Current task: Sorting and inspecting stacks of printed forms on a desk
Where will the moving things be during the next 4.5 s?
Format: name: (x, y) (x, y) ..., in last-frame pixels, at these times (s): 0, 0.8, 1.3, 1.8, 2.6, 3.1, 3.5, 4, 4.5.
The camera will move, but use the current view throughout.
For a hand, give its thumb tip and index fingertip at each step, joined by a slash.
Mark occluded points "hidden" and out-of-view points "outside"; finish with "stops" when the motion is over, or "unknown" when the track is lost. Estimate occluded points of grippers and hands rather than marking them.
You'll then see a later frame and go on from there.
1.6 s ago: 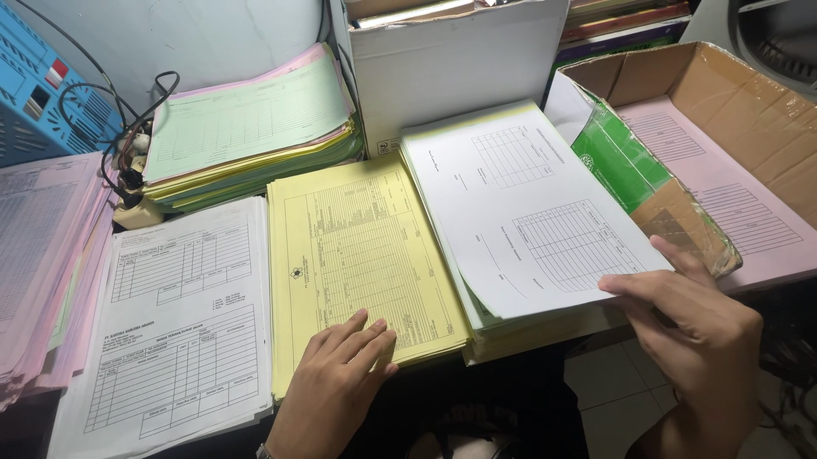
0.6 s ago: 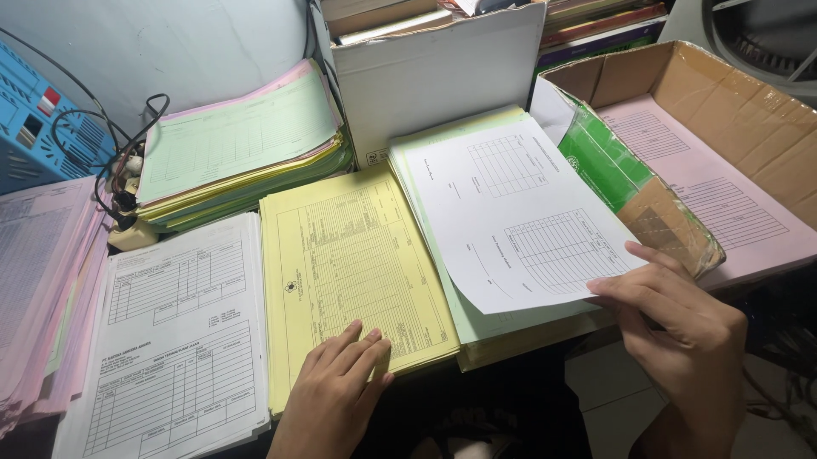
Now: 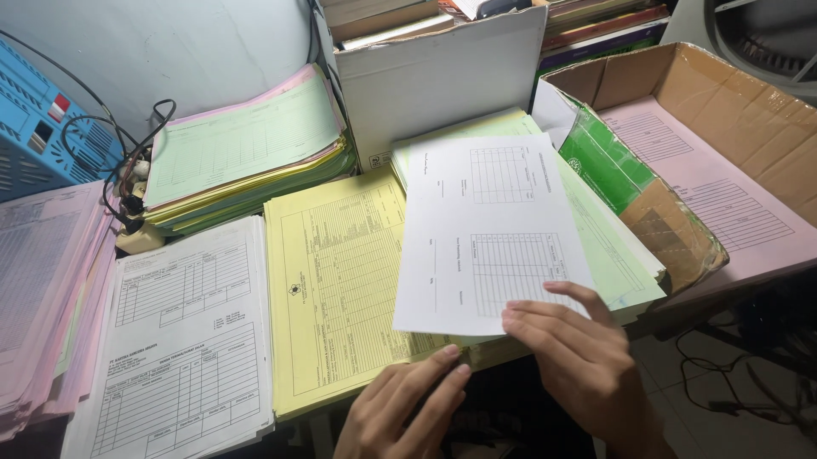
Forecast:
white form with two tables: (489, 227) (264, 260) (266, 288) (187, 328) (181, 324) (144, 337) stops
green lined form: (594, 236) (594, 236) (594, 236) (594, 236) (497, 216) (421, 283) (387, 308) (287, 289) (130, 194)
left hand: (457, 387)/(463, 365) (238, 371)/(268, 347) (216, 404)/(236, 358) outside/(164, 403) (220, 456)/(187, 398) (376, 356)/(332, 316) (330, 361)/(343, 357) (279, 324)/(288, 289) (210, 196)/(198, 162)
right hand: (526, 327)/(505, 326) (553, 299)/(550, 277) (555, 292)/(551, 279) (554, 289)/(550, 277) (606, 289)/(563, 275) (522, 364)/(488, 359) (539, 294)/(516, 299) (516, 298)/(500, 280) (517, 296)/(499, 284)

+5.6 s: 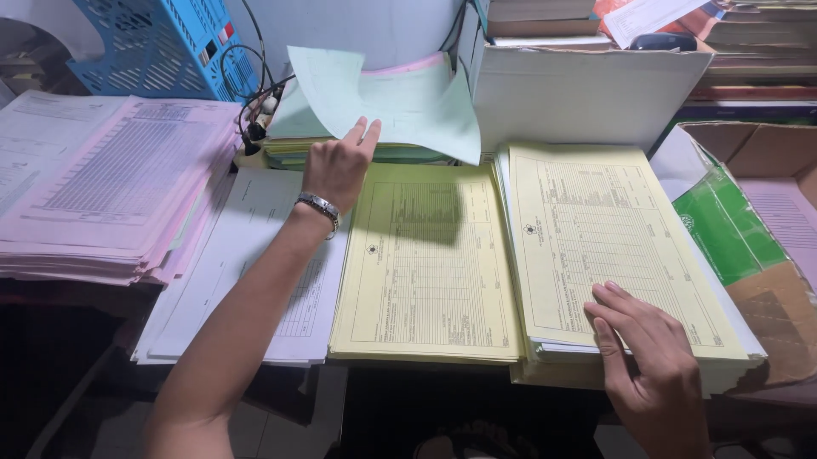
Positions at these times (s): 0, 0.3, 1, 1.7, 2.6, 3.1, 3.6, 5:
green lined form: (389, 108) (372, 113) (369, 108) (366, 103) (373, 101) stops
yellow form with emblem: (610, 242) (610, 242) (610, 242) (610, 242) (610, 242) (610, 242) (618, 248) (430, 263)
left hand: (352, 142)/(377, 121) (352, 146)/(376, 127) (393, 148)/(370, 130) (388, 137)/(378, 123) (416, 177)/(410, 153) (497, 361)/(488, 308) (481, 329)/(473, 307) (464, 361)/(461, 330)
right hand: (601, 323)/(585, 308) (599, 323)/(585, 310) (599, 321)/(586, 306) (599, 321)/(585, 305) (615, 340)/(612, 310) (707, 374)/(661, 334) (719, 357)/(688, 335) (609, 341)/(607, 312)

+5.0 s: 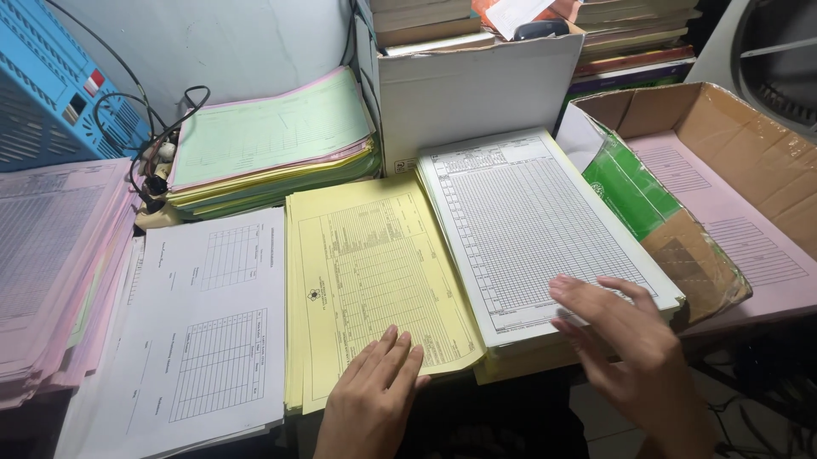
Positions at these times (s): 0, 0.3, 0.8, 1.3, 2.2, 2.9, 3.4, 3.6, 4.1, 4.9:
white form with dense grid: (536, 229) (536, 229) (537, 230) (541, 232) (542, 238) (548, 230) (463, 281) (426, 276) (251, 300) (216, 318)
left hand: (430, 378)/(421, 347) (435, 387)/(418, 344) (423, 383)/(416, 340) (422, 382)/(418, 338) (422, 382)/(419, 337) (427, 387)/(419, 339) (478, 399)/(501, 371) (420, 383)/(442, 354) (225, 389)/(245, 358) (214, 444)/(219, 409)
right hand: (558, 324)/(550, 298) (584, 334)/(578, 296) (623, 325)/(589, 306) (646, 302)/(629, 304) (640, 305)/(635, 309) (633, 299)/(639, 293) (523, 411)/(491, 386) (509, 387)/(498, 372) (589, 357)/(588, 312) (613, 339)/(586, 304)

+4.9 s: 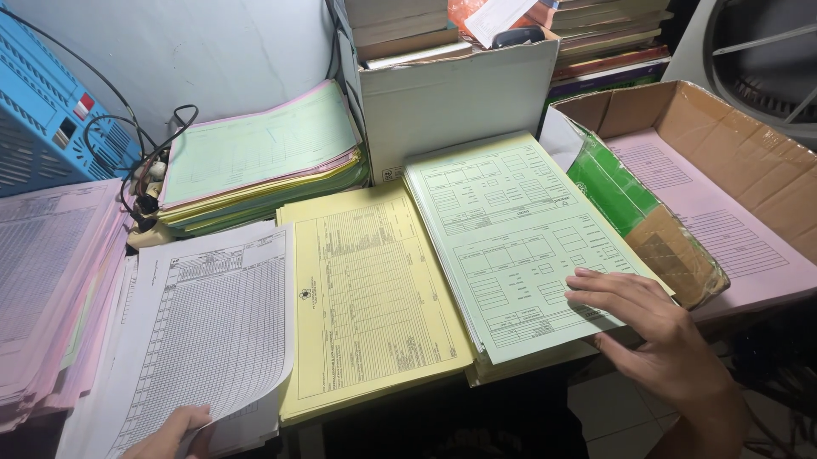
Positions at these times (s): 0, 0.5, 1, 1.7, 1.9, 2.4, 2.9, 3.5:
white form with dense grid: (211, 331) (197, 342) (161, 355) (187, 339) (193, 332) stops
green form with boxes: (523, 233) (523, 233) (523, 233) (523, 233) (523, 233) (524, 228) (474, 278) (411, 288)
left hand: outside/(217, 423) outside/(218, 439) (198, 452)/(206, 440) (250, 457)/(242, 396) outside/(243, 389) (271, 434)/(250, 370) (409, 373)/(395, 322) (371, 344)/(378, 330)
right hand: (597, 333)/(568, 300) (598, 333)/(569, 298) (597, 327)/(568, 296) (593, 331)/(563, 296) (596, 331)/(565, 297) (625, 315)/(575, 292) (595, 351)/(555, 348) (561, 327)/(551, 316)

